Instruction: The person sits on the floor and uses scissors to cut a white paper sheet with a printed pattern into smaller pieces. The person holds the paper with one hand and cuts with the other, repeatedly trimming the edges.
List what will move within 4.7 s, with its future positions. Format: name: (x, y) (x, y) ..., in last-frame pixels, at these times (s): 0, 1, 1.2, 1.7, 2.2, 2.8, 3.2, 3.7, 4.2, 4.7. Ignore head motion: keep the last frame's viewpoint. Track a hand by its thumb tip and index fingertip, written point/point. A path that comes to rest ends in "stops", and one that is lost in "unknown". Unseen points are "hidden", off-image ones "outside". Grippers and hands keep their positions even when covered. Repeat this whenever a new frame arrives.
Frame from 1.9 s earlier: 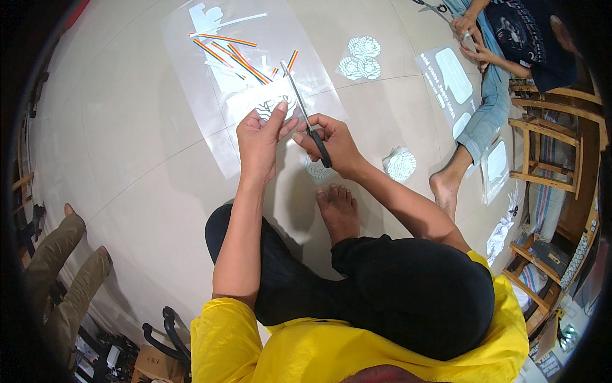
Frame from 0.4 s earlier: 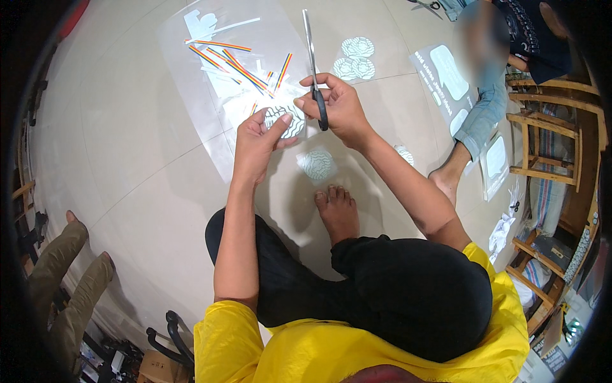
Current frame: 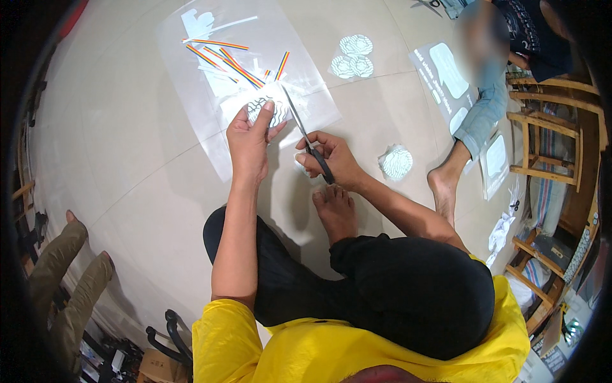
black-handled scissors: (307, 140) (306, 139) (307, 138) (305, 130) (302, 127) (316, 109) (329, 90) (321, 71) (311, 138) (306, 143)
white patterned paper piece: (268, 108) (270, 111) (270, 111) (273, 113) (273, 114) (271, 111) (284, 109) (288, 114) (264, 106) (266, 107)
left hand: (270, 104)/(270, 99) (273, 105)/(273, 99) (273, 105)/(274, 99) (276, 107)/(275, 103) (276, 108)/(276, 102) (260, 105)/(271, 104) (268, 108)/(280, 108) (288, 113)/(293, 110) (266, 104)/(269, 101) (269, 104)/(273, 103)
right hand: (298, 157)/(299, 148) (295, 153)/(297, 148) (295, 154)/(298, 149) (293, 148)/(298, 142) (291, 145)/(296, 140) (300, 126)/(303, 117) (307, 110)/(313, 93) (301, 95)/(307, 77) (302, 155)/(303, 146) (297, 159)/(298, 152)

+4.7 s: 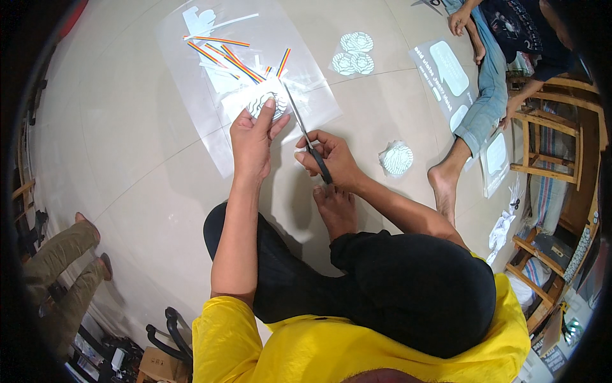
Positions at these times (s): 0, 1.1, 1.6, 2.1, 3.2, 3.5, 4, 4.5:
black-handled scissors: (307, 139) (309, 139) (310, 138) (306, 131) (323, 92) (335, 88) (350, 101) (375, 147)
white patterned paper piece: (268, 103) (269, 101) (273, 103) (272, 103) (282, 106) (290, 103) (314, 124) (351, 164)
left hand: (271, 100)/(274, 99) (267, 100)/(274, 96) (278, 104)/(280, 99) (278, 104)/(280, 100) (264, 102)/(278, 99) (255, 100)/(275, 96) (297, 117)/(297, 116) (343, 157)/(343, 158)
right hand: (298, 156)/(299, 149) (299, 156)/(302, 151) (298, 153)/(301, 147) (294, 147)/(298, 143) (303, 110)/(309, 95) (314, 107)/(320, 92) (331, 121)/(336, 103) (361, 165)/(366, 151)

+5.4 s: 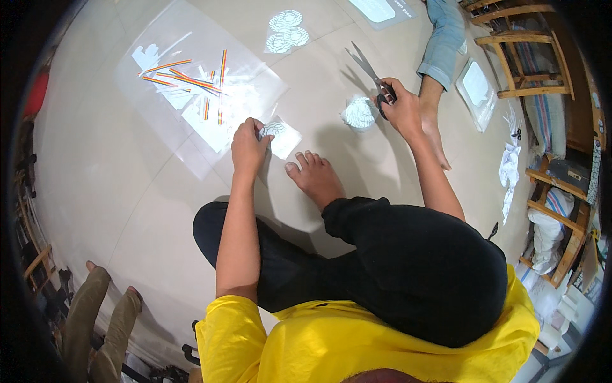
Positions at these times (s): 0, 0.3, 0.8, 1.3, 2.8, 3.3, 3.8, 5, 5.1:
black-handled scissors: (376, 80) (357, 76) (260, 75) (235, 63) (252, 117) (248, 112) (245, 108) (244, 90) (246, 85)
white patterned paper piece: (274, 131) (265, 116) (241, 109) (207, 92) (202, 96) (203, 96) (204, 95) stops
left hand: (271, 138)/(258, 130) (258, 122)/(251, 122) (232, 102)/(234, 98) (210, 96)/(213, 91) (205, 96)/(209, 94) (208, 97)/(211, 94) (208, 96)/(212, 95) (214, 98)/(217, 96) (214, 98)/(217, 96)
right hand: (374, 97)/(382, 82) (349, 93)/(356, 79) (254, 100)/(257, 86) (226, 88)/(232, 75) (246, 134)/(249, 129) (241, 130)/(245, 125) (238, 125)/(243, 123) (236, 108)/(240, 104) (237, 104)/(241, 100)

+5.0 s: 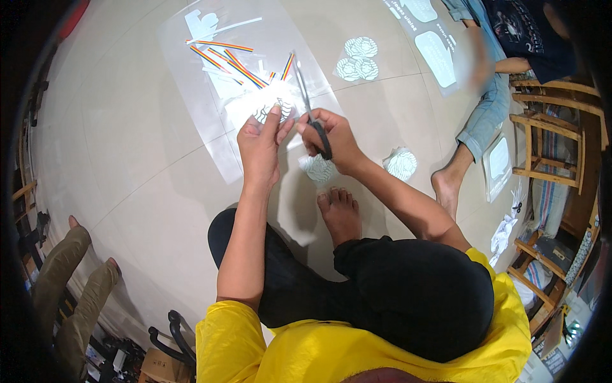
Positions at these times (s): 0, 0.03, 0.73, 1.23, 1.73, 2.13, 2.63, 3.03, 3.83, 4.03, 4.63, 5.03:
black-handled scissors: (310, 112) (314, 108) (331, 92) (329, 119) (314, 147) (313, 144) (312, 143) (314, 144) (312, 137) (310, 131) (304, 125) (332, 93)
white patterned paper piece: (274, 104) (273, 105) (296, 124) (275, 109) (273, 107) (273, 108) (274, 108) (274, 108) (277, 109) (276, 110) (274, 111) (292, 120)
left hand: (278, 109)/(278, 105) (278, 109)/(278, 106) (296, 115)/(296, 112) (283, 112)/(281, 104) (279, 109)/(277, 102) (279, 110)/(279, 102) (280, 111)/(281, 103) (280, 111)/(282, 104) (284, 111)/(285, 106) (284, 112)/(285, 108) (279, 112)/(281, 107) (297, 122)/(296, 116)
right hand: (297, 128)/(300, 124) (300, 125)/(302, 120) (316, 119)/(322, 101) (313, 140)/(319, 126) (304, 164)/(306, 156) (303, 163)/(305, 156) (304, 164)/(307, 155) (304, 164)/(307, 156) (302, 155)/(306, 150) (299, 149)/(304, 145) (294, 142)/(299, 140) (312, 113)/(318, 97)

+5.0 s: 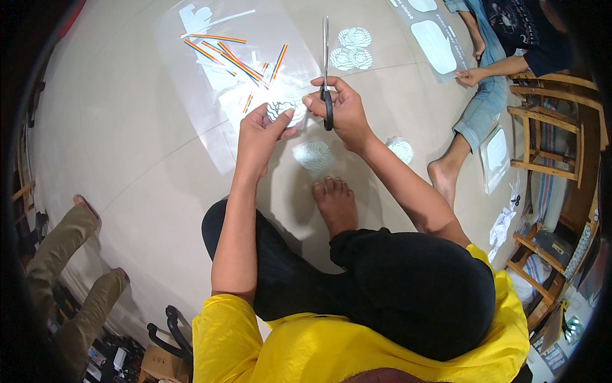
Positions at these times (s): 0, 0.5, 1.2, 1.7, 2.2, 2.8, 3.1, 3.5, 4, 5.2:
black-handled scissors: (326, 81) (318, 90) (307, 128) (308, 128) (309, 128) (306, 121) (304, 115) (338, 86) (345, 102) (405, 117)
white patterned paper piece: (286, 108) (286, 104) (273, 104) (273, 104) (275, 103) (275, 102) (275, 104) (298, 116) (313, 116) (372, 137)
left hand: (291, 110)/(290, 105) (289, 102)/(286, 96) (280, 102)/(276, 94) (280, 102)/(275, 93) (280, 102)/(275, 93) (282, 103)/(276, 94) (283, 104)/(277, 93) (305, 128)/(296, 107) (296, 114)/(292, 105) (322, 143)/(317, 133)
right hand: (306, 101)/(312, 86) (300, 113)/(306, 96) (299, 148)/(300, 140) (298, 148)/(300, 141) (298, 147)/(300, 142) (294, 138)/(299, 133) (295, 133)/(298, 128) (318, 103)/(323, 90) (326, 123)/(332, 106) (390, 135)/(393, 121)

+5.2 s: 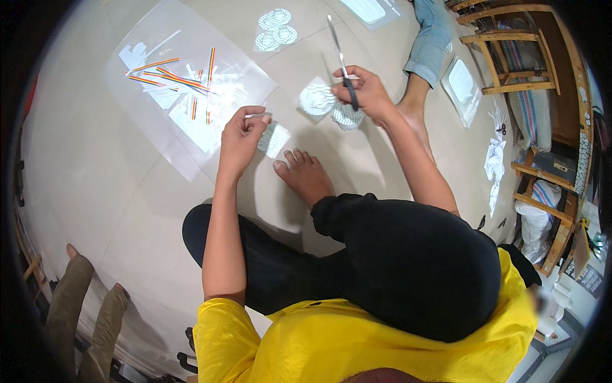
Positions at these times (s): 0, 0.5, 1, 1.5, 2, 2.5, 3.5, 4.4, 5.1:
black-handled scissors: (343, 69) (365, 81) (368, 92) (368, 89) (265, 62) (231, 60) (236, 110) (233, 101) (228, 93)
white patterned paper piece: (317, 99) (350, 109) stops
white patterned paper piece: (273, 139) (273, 139) (266, 129) (260, 122) (231, 88) (197, 88) (190, 94) (194, 93) (197, 93)
left hand: (269, 119)/(263, 113) (267, 141)/(249, 125) (259, 136)/(249, 129) (250, 124)/(245, 125) (218, 97)/(218, 97) (199, 92)/(204, 86) (193, 93)/(199, 90) (198, 93)/(203, 90) (199, 93)/(206, 93)
right hand: (333, 90)/(335, 77) (371, 96)/(373, 81) (365, 108)/(373, 95) (365, 105)/(374, 92) (252, 87)/(257, 72) (219, 84)/(226, 71) (229, 127)/(234, 122) (225, 119)/(232, 114) (221, 111)/(227, 110)

